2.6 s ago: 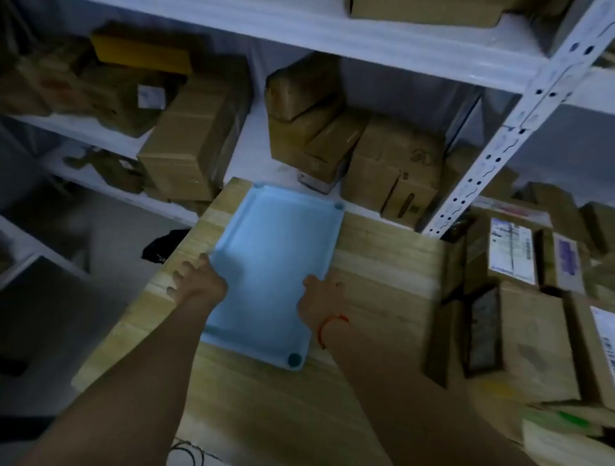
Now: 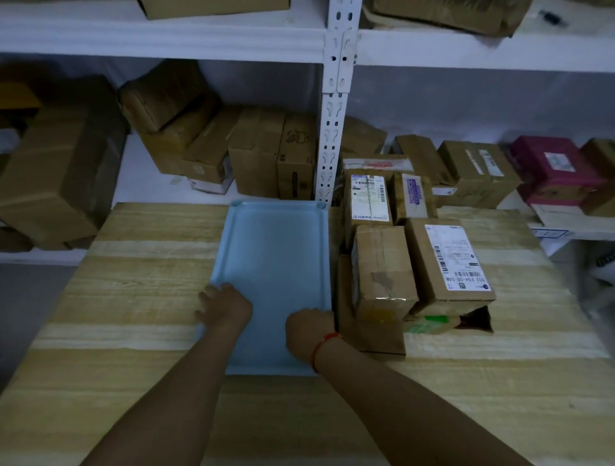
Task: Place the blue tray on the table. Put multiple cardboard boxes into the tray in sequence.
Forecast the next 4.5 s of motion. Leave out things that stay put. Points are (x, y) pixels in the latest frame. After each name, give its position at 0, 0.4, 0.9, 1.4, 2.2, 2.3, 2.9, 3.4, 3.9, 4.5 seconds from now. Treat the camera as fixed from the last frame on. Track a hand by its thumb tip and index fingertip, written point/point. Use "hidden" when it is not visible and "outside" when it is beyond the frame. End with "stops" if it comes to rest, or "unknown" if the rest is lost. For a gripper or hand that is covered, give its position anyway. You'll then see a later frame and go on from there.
light blue plastic tray: (270, 281) (260, 313) stops
small cardboard box with yellow tape: (382, 272) (380, 265) (374, 265) (363, 256) (341, 229) (335, 229) (324, 263) (349, 328) (341, 307) (357, 307)
left hand: (234, 300)/(223, 288) (309, 257)/(308, 248) (348, 255)/(355, 272) (365, 231)/(354, 251) (322, 193)/(333, 227) (311, 192)/(326, 224) (305, 242)/(315, 253) (338, 336)/(345, 332) (350, 356)/(306, 292) (365, 355)/(319, 321)
right hand: (300, 330)/(302, 330) (358, 258)/(378, 245) (349, 268)/(409, 243) (358, 243)/(392, 232) (375, 202)/(367, 188) (368, 204)/(357, 190) (353, 259)/(340, 249) (410, 338)/(370, 323) (372, 331)/(366, 324) (343, 353)/(399, 291)

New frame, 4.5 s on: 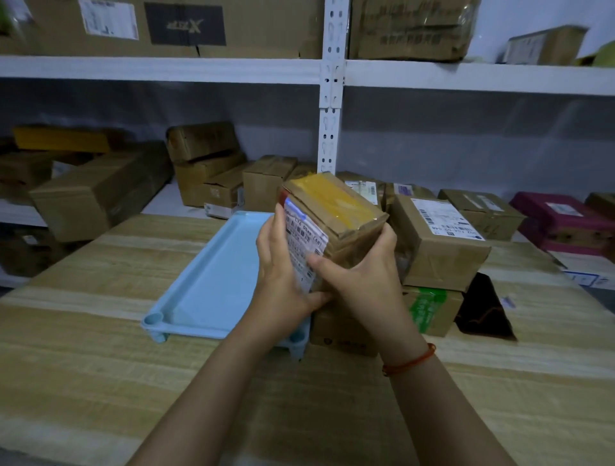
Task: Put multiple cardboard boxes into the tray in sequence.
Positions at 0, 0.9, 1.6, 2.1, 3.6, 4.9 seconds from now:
small cardboard box with yellow tape: (330, 229) (301, 239) (315, 269) (301, 266) (248, 218) (243, 220)
left hand: (338, 289)/(279, 200) (317, 228)/(243, 197) (281, 229)/(292, 222) (260, 229)/(275, 217) (249, 207)/(238, 219) (344, 232)/(354, 233)
right hand: (306, 257)/(373, 209) (286, 293)/(347, 226) (349, 270)/(338, 241) (328, 291)/(332, 239) (288, 231)/(287, 237) (413, 220)/(500, 210)

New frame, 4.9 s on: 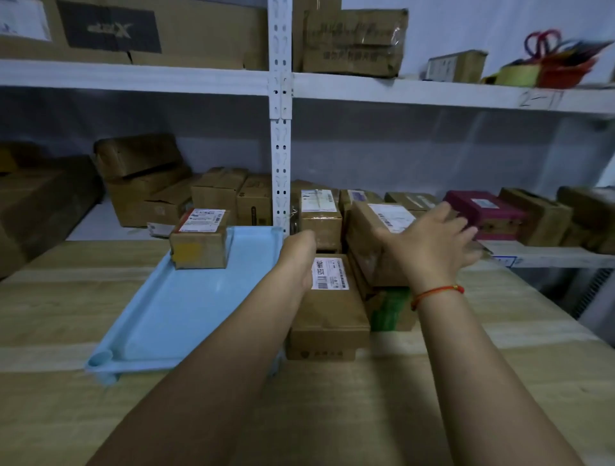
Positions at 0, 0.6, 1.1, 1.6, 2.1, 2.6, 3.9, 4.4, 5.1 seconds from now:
brown cardboard box with large white label: (386, 242) (385, 212) (305, 196) (291, 223) (268, 229) (268, 231) (273, 243) (271, 255) (270, 241)
left hand: (310, 241)/(320, 242) (364, 209)/(362, 240) (298, 210)/(308, 209) (267, 242)/(276, 241) (256, 228)/(254, 226) (240, 248)/(247, 240) (242, 228)/(252, 231) (233, 218)/(248, 237) (260, 238)/(249, 233)
right hand: (374, 225)/(446, 210) (361, 240)/(427, 213) (320, 231)/(356, 211) (275, 265)/(344, 221) (256, 275)/(320, 221) (294, 249)/(288, 236) (291, 235)/(299, 257) (307, 242)/(293, 254) (305, 250)/(298, 245)

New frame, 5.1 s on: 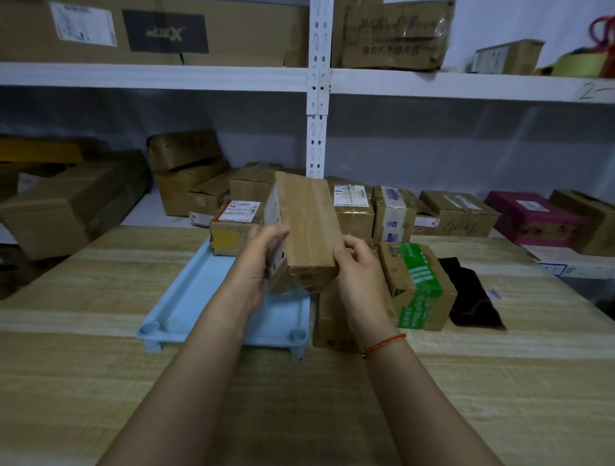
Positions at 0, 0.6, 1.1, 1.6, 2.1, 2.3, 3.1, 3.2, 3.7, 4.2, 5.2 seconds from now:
brown cardboard box with large white label: (303, 232) (295, 224) (298, 229) (294, 221) (293, 212) (300, 215) (311, 223) (308, 217) (291, 244) (268, 260) (280, 227)
left hand: (295, 227)/(284, 223) (321, 229)/(261, 207) (284, 223)/(285, 224) (307, 238)/(264, 223) (312, 252)/(260, 221) (319, 259)/(268, 203) (260, 224)/(273, 222) (253, 228)/(278, 227) (265, 229)/(274, 234) (248, 244)/(252, 260) (271, 254)/(275, 243)
right hand: (337, 241)/(330, 236) (285, 264)/(329, 221) (313, 257)/(327, 241) (275, 267)/(324, 224) (307, 267)/(325, 224) (309, 267)/(324, 227) (315, 246)/(337, 238) (323, 244)/(340, 240) (304, 244)/(315, 238) (278, 268)/(261, 244) (285, 249)/(289, 236)

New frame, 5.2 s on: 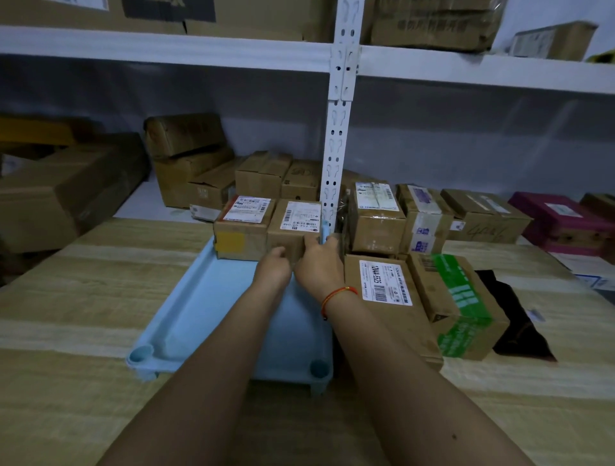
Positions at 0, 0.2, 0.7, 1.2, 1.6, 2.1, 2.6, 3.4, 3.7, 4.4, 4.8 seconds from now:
brown cardboard box with large white label: (295, 231) (293, 227) (313, 241) stops
cardboard box with green tape: (457, 305) (457, 305) (457, 305) (447, 304) (456, 298) (452, 241) (388, 228) (365, 233) (370, 234) (369, 249) (360, 246)
left hand: (284, 261)/(288, 248) (284, 253)/(285, 245) (312, 261)/(324, 258) (425, 269)/(429, 283) (430, 251)/(446, 269) (424, 233)/(429, 241) (409, 229)/(384, 224) (318, 240)/(357, 236) (326, 247)/(339, 246) (342, 223)/(355, 243) (323, 218)/(353, 247)
right hand: (302, 257)/(305, 242) (299, 256)/(300, 234) (321, 253)/(320, 243) (471, 272)/(498, 288) (498, 272)/(482, 303) (492, 252)/(497, 246) (425, 274)/(404, 241) (423, 250)/(395, 244) (420, 251)/(401, 247) (442, 242)/(402, 247) (432, 246)/(405, 234)

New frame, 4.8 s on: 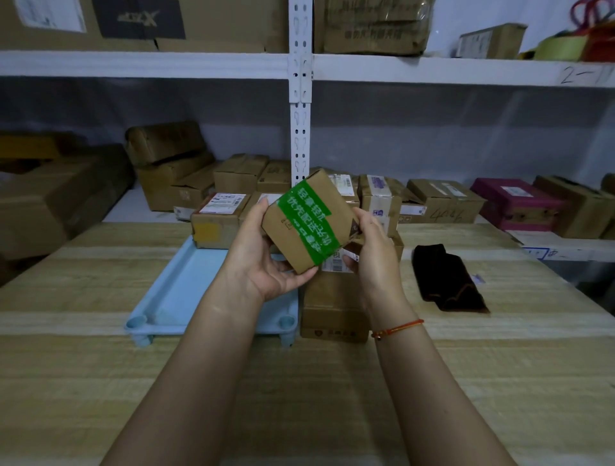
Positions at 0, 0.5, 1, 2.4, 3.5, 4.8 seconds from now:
cardboard box with green tape: (309, 221) (303, 218) (313, 214) (304, 226) (313, 213) (283, 231)
left hand: (272, 197)/(303, 222) (275, 214)/(296, 222) (286, 233)/(297, 229) (287, 237)/(277, 212) (285, 219)/(281, 219) (280, 212)/(252, 225)
right hand: (363, 215)/(344, 208) (343, 212)/(337, 214) (311, 236)/(349, 216) (326, 233)/(335, 224) (349, 229)/(343, 234) (315, 246)/(301, 228)

